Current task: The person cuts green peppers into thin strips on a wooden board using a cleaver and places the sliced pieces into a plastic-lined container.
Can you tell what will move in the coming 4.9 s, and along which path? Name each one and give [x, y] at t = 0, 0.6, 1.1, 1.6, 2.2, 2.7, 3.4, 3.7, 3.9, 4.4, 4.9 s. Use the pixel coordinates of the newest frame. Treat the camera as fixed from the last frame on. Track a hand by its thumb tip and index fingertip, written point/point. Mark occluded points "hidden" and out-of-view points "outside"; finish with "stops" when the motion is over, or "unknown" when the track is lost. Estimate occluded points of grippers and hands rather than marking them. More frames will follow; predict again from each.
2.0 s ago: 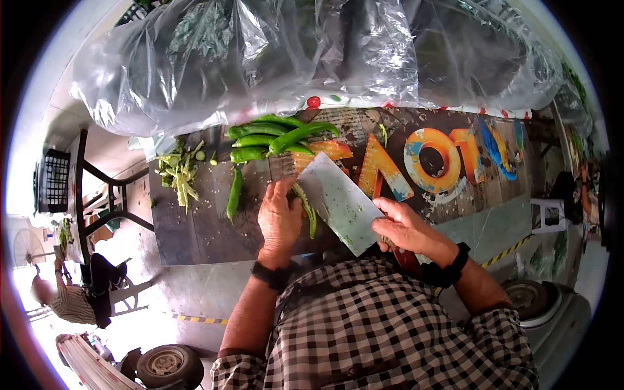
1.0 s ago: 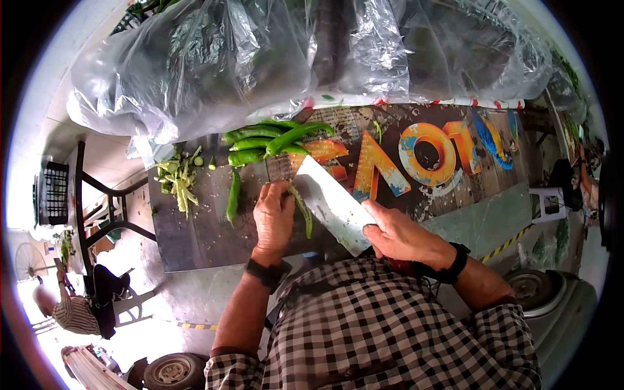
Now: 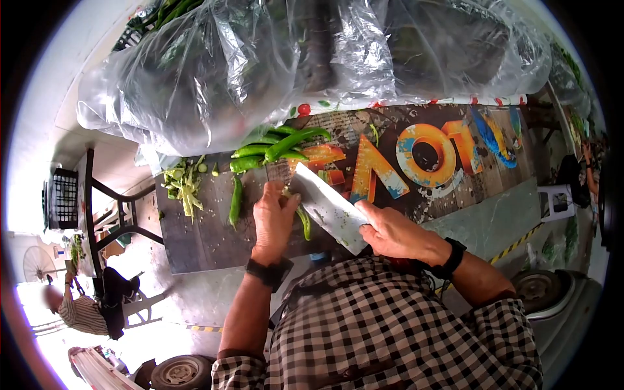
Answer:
steel cleaver: [331, 208] [332, 206] [330, 205] [328, 206] [329, 197] [370, 166] [373, 172] [373, 173] [368, 171] [363, 179] [364, 179]
green pepper half: [302, 214] [302, 214] [303, 216] [299, 211] [299, 211] [299, 211] [313, 197] [318, 192] [310, 201] [310, 201] [313, 206]
green pepper half: hidden hidden hidden hidden [293, 208] [289, 190] [282, 174] [282, 174] [282, 174] [276, 181] [314, 194]
left hand: [292, 199]/[285, 191] [283, 204]/[280, 194] [287, 213]/[289, 206] [217, 220]/[218, 214] [223, 213]/[224, 211] [288, 213]/[281, 190] [324, 194]/[317, 190] [311, 200]/[315, 188] [303, 201]/[307, 191] [269, 196]/[265, 189] [306, 210]/[302, 201]
right hand: [364, 227]/[357, 212] [366, 226]/[360, 208] [364, 225]/[360, 206] [364, 227]/[361, 206] [364, 224]/[358, 210] [399, 199]/[392, 183] [402, 204]/[391, 188] [403, 203]/[395, 189] [401, 202]/[394, 188] [398, 209]/[391, 191] [399, 210]/[393, 195]

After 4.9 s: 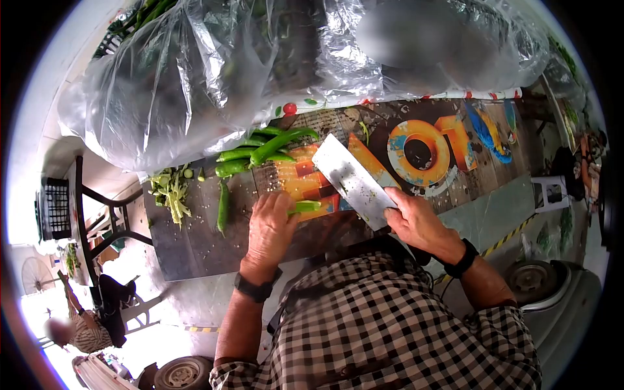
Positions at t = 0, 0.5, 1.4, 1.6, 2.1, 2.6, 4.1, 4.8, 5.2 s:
steel cleaver: [354, 181] [353, 181] [347, 185] [345, 186] [327, 197] [310, 207] [309, 208] [303, 210] [301, 207]
green pepper half: [302, 210] [307, 209] [308, 213] [310, 214] [312, 214] stops
green pepper half: [300, 206] [309, 204] [309, 209] [309, 211] [302, 217] [292, 222] [286, 228] [282, 226] [289, 231]
left hand: [295, 214]/[290, 206] [299, 214]/[301, 206] [296, 216]/[301, 207] [296, 218]/[303, 209] [301, 223]/[304, 214] stops
right hand: [391, 213]/[385, 197] [391, 213]/[386, 197] [385, 214]/[378, 195] [381, 217]/[375, 195] [371, 231]/[360, 204] [361, 240]/[344, 213] [357, 243]/[340, 215] [355, 245]/[336, 219] [352, 241]/[335, 216]

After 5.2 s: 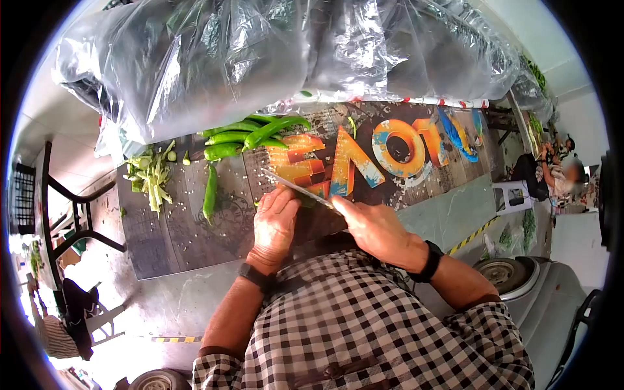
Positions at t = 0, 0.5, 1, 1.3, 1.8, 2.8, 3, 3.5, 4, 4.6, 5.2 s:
steel cleaver: [299, 188] [308, 196] [288, 183] [304, 192] [310, 195] [311, 189] [314, 186] [309, 195] [314, 196] [310, 199] [323, 179]
green pepper half: [305, 202] [304, 203] [303, 201] [303, 202] [303, 204] [303, 205] [296, 203] [296, 204] [295, 203] [298, 205] [294, 195]
green pepper half: [305, 200] [304, 200] [303, 199] [303, 200] [303, 202] [303, 202] [296, 201] [296, 201] [295, 201] [298, 203] [294, 194]
left hand: [293, 211]/[298, 201] [292, 212]/[297, 203] [294, 212]/[298, 202] [293, 212]/[297, 203] [292, 214]/[297, 205] [290, 218]/[297, 207] [289, 223]/[295, 210] [282, 213]/[285, 204] [282, 211]/[286, 202] [283, 212]/[288, 201] [278, 203]/[282, 189]
right hand: [348, 222]/[334, 196] [354, 228]/[341, 199] [332, 217]/[319, 187] [350, 221]/[336, 197] [353, 223]/[341, 200] [353, 222]/[342, 197] [356, 219]/[346, 195] [351, 224]/[341, 203] [355, 226]/[345, 203] [354, 227]/[343, 205] [364, 211]/[353, 189]

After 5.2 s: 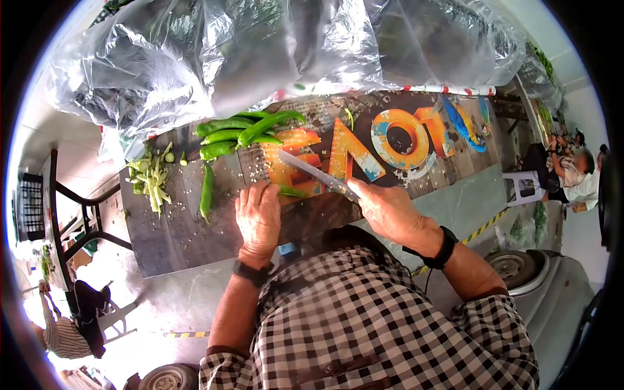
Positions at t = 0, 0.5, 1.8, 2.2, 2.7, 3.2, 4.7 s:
steel cleaver: [318, 175] [290, 186] [286, 194] [293, 193] [298, 197] [298, 199] [287, 196]
green pepper half: [289, 191] [292, 194] [291, 201] [293, 201] [293, 203] [293, 204] [290, 207]
green pepper half: [289, 190] [292, 192] [291, 200] [292, 200] [293, 202] [293, 203] [290, 206]
left hand: [273, 199]/[276, 186] [278, 205]/[281, 196] [281, 212]/[283, 203] stops
right hand: [361, 206]/[348, 183] [343, 215]/[329, 194] [340, 227]/[324, 204] [349, 222]/[331, 199] [349, 227]/[332, 202] [345, 228]/[330, 206] [332, 229]/[319, 206]

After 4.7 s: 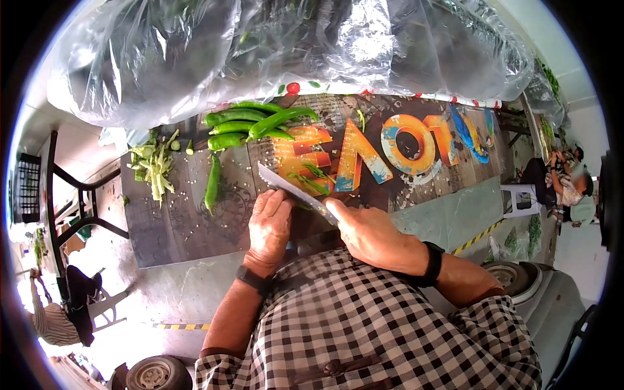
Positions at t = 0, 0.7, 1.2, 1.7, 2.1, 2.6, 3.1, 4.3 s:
steel cleaver: [297, 193] [343, 162] [302, 191] [294, 195] [291, 191] [308, 188] [302, 194] [289, 195]
bunch of thin green pepper strips: [314, 179] [331, 170] [332, 163] stops
left hand: [287, 210]/[292, 200] [286, 210]/[291, 202] [285, 211]/[289, 202] [283, 212]/[290, 204] [285, 215]/[289, 203] [285, 215]/[290, 204] [284, 215]/[290, 205] [274, 208]/[279, 203]
right hand: [341, 229]/[330, 205] [379, 199]/[374, 177] [345, 224]/[338, 203] [345, 228]/[333, 208] [337, 225]/[329, 207] [350, 220]/[340, 198] [343, 224]/[333, 200] [336, 227]/[329, 211]

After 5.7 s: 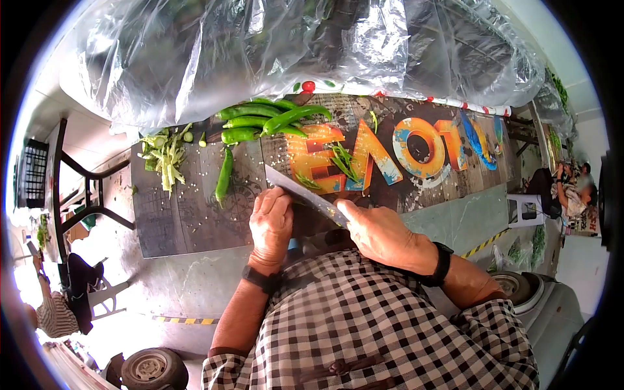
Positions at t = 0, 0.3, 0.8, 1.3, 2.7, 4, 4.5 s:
steel cleaver: [306, 195] [281, 182] [321, 190] [308, 196] [375, 139] [382, 154] [360, 169]
bunch of thin green pepper strips: [343, 162] [343, 162] [343, 162] [343, 162] [343, 162] [353, 154] [364, 145]
left hand: [284, 205]/[288, 199] [285, 204]/[290, 200] [285, 205]/[290, 201] [282, 209]/[288, 203] [287, 210]/[290, 204] [289, 207]/[294, 201] [317, 202]/[324, 194]
right hand: [350, 230]/[343, 208] [327, 217]/[320, 198] [360, 223]/[355, 202] [349, 229]/[343, 203] [407, 184]/[405, 167] [406, 192]/[403, 175] [389, 207]/[385, 191]

